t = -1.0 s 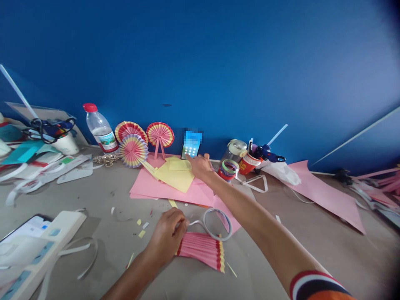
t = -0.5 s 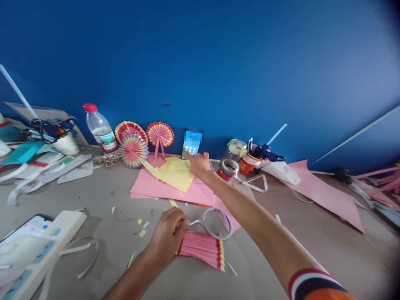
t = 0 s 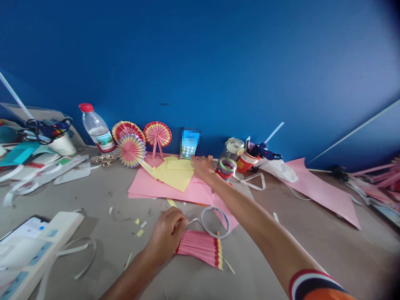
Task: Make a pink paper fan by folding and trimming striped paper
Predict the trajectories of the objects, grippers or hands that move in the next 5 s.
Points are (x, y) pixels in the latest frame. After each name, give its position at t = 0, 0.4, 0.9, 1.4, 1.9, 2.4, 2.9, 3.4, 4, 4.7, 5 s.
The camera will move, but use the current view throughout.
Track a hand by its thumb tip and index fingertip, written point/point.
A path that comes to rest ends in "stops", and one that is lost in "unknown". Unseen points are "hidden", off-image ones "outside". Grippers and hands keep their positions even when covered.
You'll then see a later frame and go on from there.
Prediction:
white tape roll: (215, 222) (215, 222) (213, 219) (223, 212) (245, 230) (250, 227) (233, 217) (229, 210) (231, 214) (232, 214) (252, 194)
white strip of tape: (194, 220) (194, 220) (199, 223) (205, 229) (216, 246) (220, 244) (213, 236) (212, 234) (212, 234) (214, 237) (196, 221)
left hand: (184, 219)/(184, 228) (185, 218)/(184, 227) (188, 219)/(185, 227) (189, 224)/(187, 228) (200, 242)/(195, 250) (202, 244)/(199, 250) (196, 238)/(193, 245) (194, 234)/(192, 242) (193, 234)/(191, 241) (198, 242)/(197, 249) (188, 232)/(186, 241)
right hand: (199, 167)/(191, 156) (200, 182)/(193, 178) (212, 236)/(214, 229) (225, 222)/(223, 226) (248, 249)/(245, 255) (252, 251)/(246, 252) (242, 238)/(234, 235) (237, 231)/(228, 230) (236, 233)/(230, 231) (237, 234)/(234, 234) (253, 211)/(251, 213)

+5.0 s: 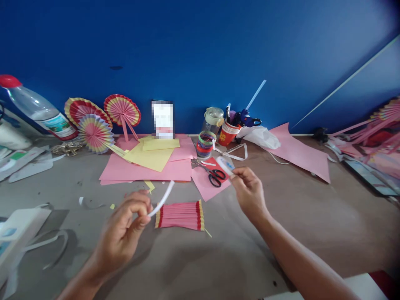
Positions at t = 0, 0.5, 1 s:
white tape roll: (226, 166) (216, 174) (220, 177)
white strip of tape: (163, 200) (183, 228) (178, 232)
left hand: (153, 213)/(152, 221) (158, 244)/(159, 241) (158, 247)/(158, 243)
right hand: (228, 182)/(226, 184) (218, 182)/(212, 175) (199, 231)/(192, 209)

